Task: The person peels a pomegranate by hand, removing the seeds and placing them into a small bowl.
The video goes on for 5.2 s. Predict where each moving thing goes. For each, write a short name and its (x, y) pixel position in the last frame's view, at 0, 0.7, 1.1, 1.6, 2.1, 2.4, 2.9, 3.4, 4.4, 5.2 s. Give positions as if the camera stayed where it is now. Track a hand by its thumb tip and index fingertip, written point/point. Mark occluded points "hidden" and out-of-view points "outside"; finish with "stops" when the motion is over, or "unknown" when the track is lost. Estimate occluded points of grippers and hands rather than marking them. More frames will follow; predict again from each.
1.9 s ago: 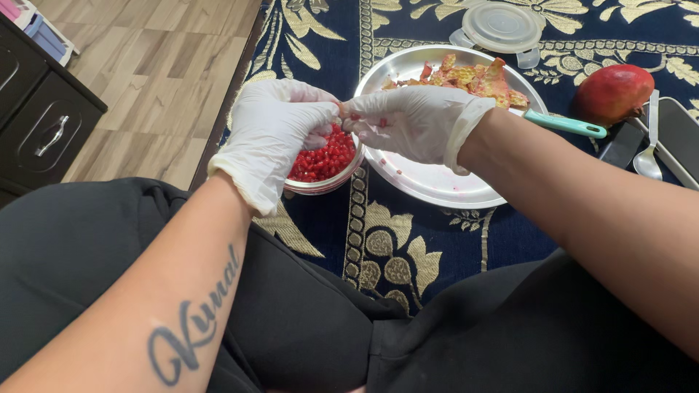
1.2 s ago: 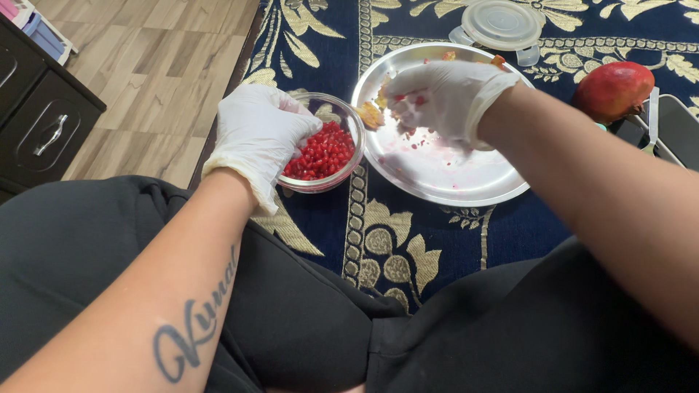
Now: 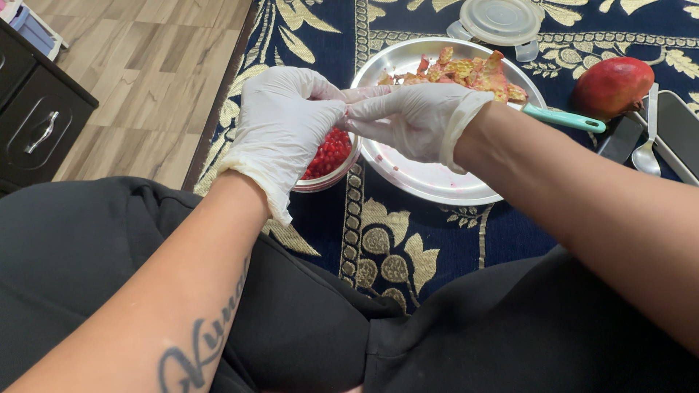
small pomegranate piece: (344, 109) (341, 105) (342, 110) (322, 118) (289, 126) (296, 116) (301, 118) (306, 120) (333, 127) (327, 133)
left hand: (342, 108)/(340, 108) (342, 90)/(343, 91) (339, 94)/(341, 100) (328, 92)/(335, 100) (301, 105)/(300, 110) (309, 94)/(307, 102) (366, 106)/(377, 96) (317, 95)/(316, 103) (339, 96)/(344, 98) (337, 103)/(342, 110)
right hand: (352, 106)/(335, 99) (351, 104)/(344, 97) (350, 104)/(356, 102) (367, 93)/(368, 87) (433, 91)/(428, 80) (432, 31)/(404, 39) (371, 68)/(334, 61) (386, 55)/(346, 52) (351, 107)/(344, 93) (354, 98)/(356, 102)

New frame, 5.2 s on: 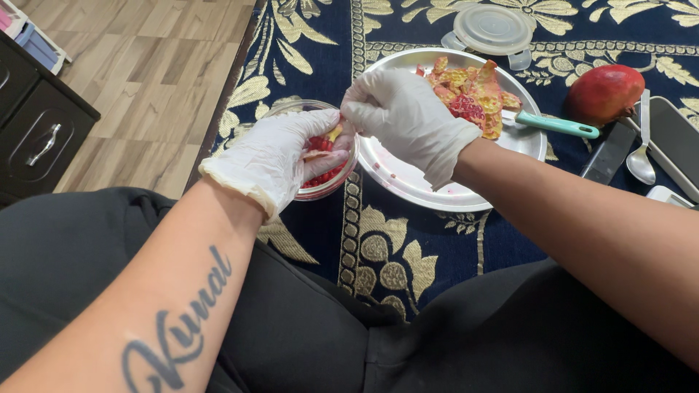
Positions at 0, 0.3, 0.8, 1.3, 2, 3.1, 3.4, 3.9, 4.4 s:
small pomegranate piece: (322, 143) (300, 147) (294, 152) (317, 138) (307, 142) (327, 126) (328, 123) (327, 108) (340, 111)
left hand: (331, 114)/(336, 120) (313, 123)/(314, 129) (306, 126)/(306, 132) (282, 98)/(319, 111) (316, 120)/(335, 116) (315, 123)/(307, 125) (318, 114)/(321, 112) (297, 105)/(298, 101) (329, 110)/(327, 116)
right hand: (348, 109)/(350, 112) (365, 88)/(369, 92) (366, 104)/(363, 100) (333, 136)/(334, 129) (325, 148)/(321, 132) (339, 134)/(350, 130) (336, 129)/(349, 128) (344, 112)/(339, 104) (329, 124)/(322, 106)

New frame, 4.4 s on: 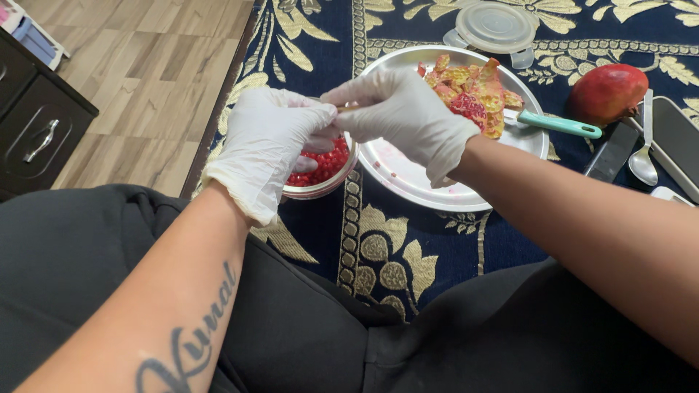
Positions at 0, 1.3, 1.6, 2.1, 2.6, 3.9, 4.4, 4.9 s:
small pomegranate piece: (343, 108) (332, 105) (338, 90) (333, 101) (341, 96) (337, 104) (347, 97) (343, 100)
left hand: (332, 107)/(330, 113) (324, 108)/(321, 105) (310, 114)/(312, 113) (310, 107)/(310, 100) (342, 106)/(339, 109) (325, 99)/(327, 108) (323, 119)/(324, 117) (316, 118)/(319, 115)
right hand: (333, 121)/(325, 103) (345, 103)/(335, 100) (352, 88)/(340, 88) (348, 96)/(335, 100) (355, 87)/(354, 91) (348, 99)/(336, 104) (364, 87)/(355, 90) (362, 94)/(348, 95)

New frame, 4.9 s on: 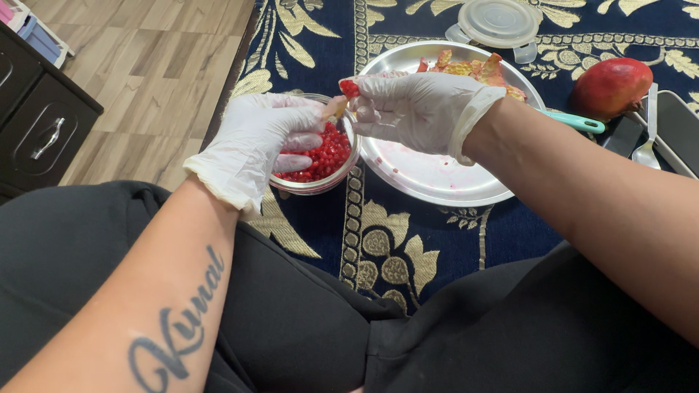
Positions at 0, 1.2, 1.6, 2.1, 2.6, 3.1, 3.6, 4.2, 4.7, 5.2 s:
small pomegranate piece: (344, 95) (344, 91) (340, 97) (340, 110) (338, 102) (337, 102) (340, 97) (337, 93) (338, 96) (340, 91)
left hand: (317, 113)/(320, 111) (327, 102)/(330, 94) (332, 114)/(330, 108) (339, 105)/(332, 110) (325, 107)/(333, 102) (335, 103)/(333, 106) (321, 99)/(323, 98) (333, 103)/(329, 104) (325, 96)/(326, 99) (341, 98)/(335, 100)
right hand: (363, 89)/(349, 90) (359, 84)/(346, 83) (353, 90)/(343, 90) (344, 102)/(336, 98) (351, 92)/(342, 95) (347, 104)/(337, 104) (353, 91)/(346, 91) (349, 93)/(340, 93) (346, 98)/(340, 99) (351, 89)/(348, 95)

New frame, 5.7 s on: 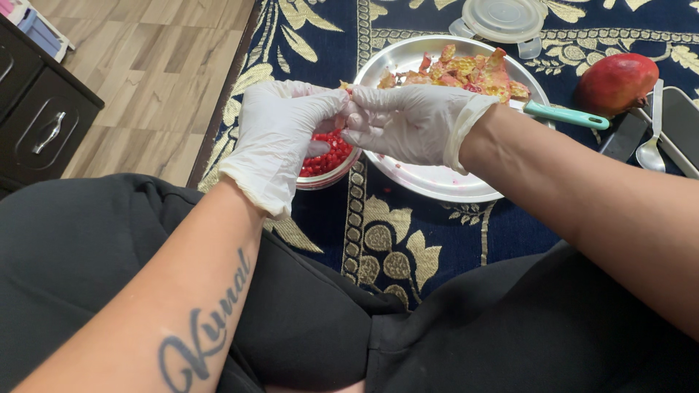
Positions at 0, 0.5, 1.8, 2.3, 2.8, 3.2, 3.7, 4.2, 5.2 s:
small pomegranate piece: (347, 91) (340, 120) (319, 104) (323, 122) (314, 111) (306, 112) hidden hidden hidden
left hand: (342, 92)/(338, 101) (335, 101)/(338, 102) (309, 92)/(312, 101) (317, 107)/(313, 114) (306, 106)/(307, 110) (301, 110)/(299, 113) (296, 110)/(292, 126) (308, 136)/(293, 116) (330, 117)/(300, 116)
right hand: (356, 88)/(344, 98) (363, 87)/(355, 100) (319, 89)/(321, 90) (327, 106)/(336, 107) (340, 90)/(335, 100) (340, 111)/(346, 112) (419, 67)/(420, 53) (393, 74)/(394, 64) (384, 81)/(387, 69)

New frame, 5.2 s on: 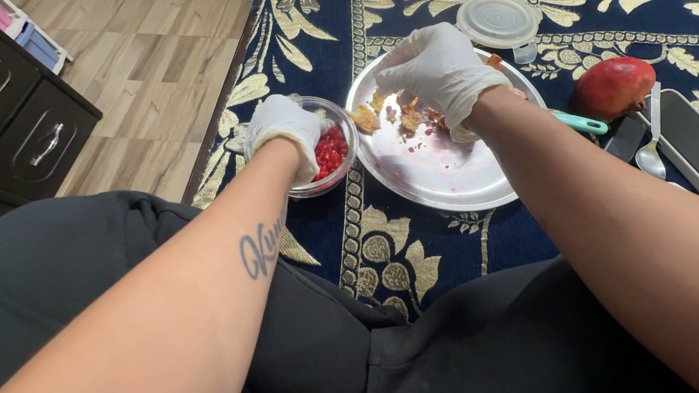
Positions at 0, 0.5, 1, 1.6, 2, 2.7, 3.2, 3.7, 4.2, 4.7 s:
large pomegranate chunk: (441, 123) (441, 123) (441, 123) (441, 123) (441, 123) (441, 123) (441, 123) (474, 105) (476, 81) (500, 80)
left hand: (329, 121)/(299, 121) (317, 104)/(308, 115) (326, 101)/(317, 114) (307, 108)/(302, 122) (368, 76)/(356, 88) (409, 112)/(394, 111) (432, 117)/(423, 125) (440, 124)/(424, 132) (456, 87)/(449, 78) (463, 83)/(453, 75)
right hand: (382, 85)/(385, 73) (344, 99)/(342, 92) (326, 101)/(319, 110) (367, 102)/(371, 106) (475, 69)/(482, 66) (540, 78)/(550, 73) (511, 90)/(521, 89) (445, 129)/(466, 94) (455, 71)/(447, 78) (460, 61)/(454, 64)

